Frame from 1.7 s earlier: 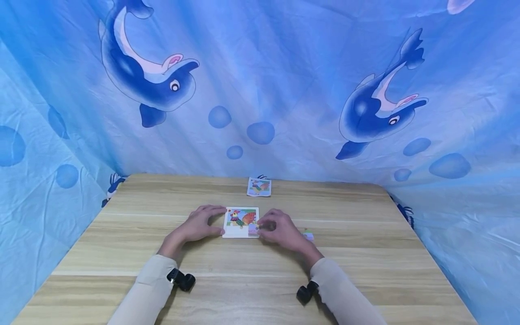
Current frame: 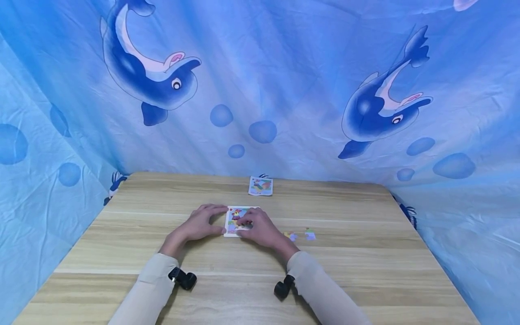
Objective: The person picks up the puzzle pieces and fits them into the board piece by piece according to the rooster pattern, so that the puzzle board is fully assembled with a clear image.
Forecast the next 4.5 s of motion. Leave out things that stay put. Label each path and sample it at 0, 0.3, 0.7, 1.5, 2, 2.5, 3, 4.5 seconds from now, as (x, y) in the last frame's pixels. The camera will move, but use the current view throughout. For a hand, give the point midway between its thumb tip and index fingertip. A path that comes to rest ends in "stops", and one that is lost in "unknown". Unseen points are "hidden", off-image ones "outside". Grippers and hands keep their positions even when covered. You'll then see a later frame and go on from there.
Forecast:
right hand: (231, 230) (230, 230) (230, 230) (229, 229) (274, 231) (289, 239) (289, 240) (287, 236)

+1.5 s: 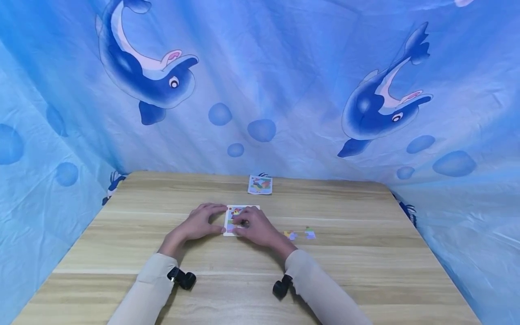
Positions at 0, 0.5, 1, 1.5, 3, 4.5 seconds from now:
yellow and purple puzzle piece: (290, 236) (289, 236) (289, 236) (289, 236) (287, 233) (245, 228)
right hand: (228, 228) (273, 231) (288, 238) (288, 239) (286, 236) (240, 230)

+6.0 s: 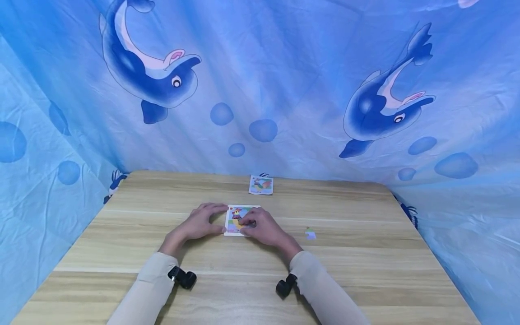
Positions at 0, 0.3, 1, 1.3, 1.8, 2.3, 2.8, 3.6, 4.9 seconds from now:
lavender and green puzzle piece: (311, 235) (311, 235) (311, 235) (311, 235) (312, 235) (310, 235) (306, 233) (274, 226) (253, 229)
right hand: (234, 229) (234, 229) (293, 227) (308, 233) (308, 236) (308, 238) (304, 236) (271, 229) (250, 232)

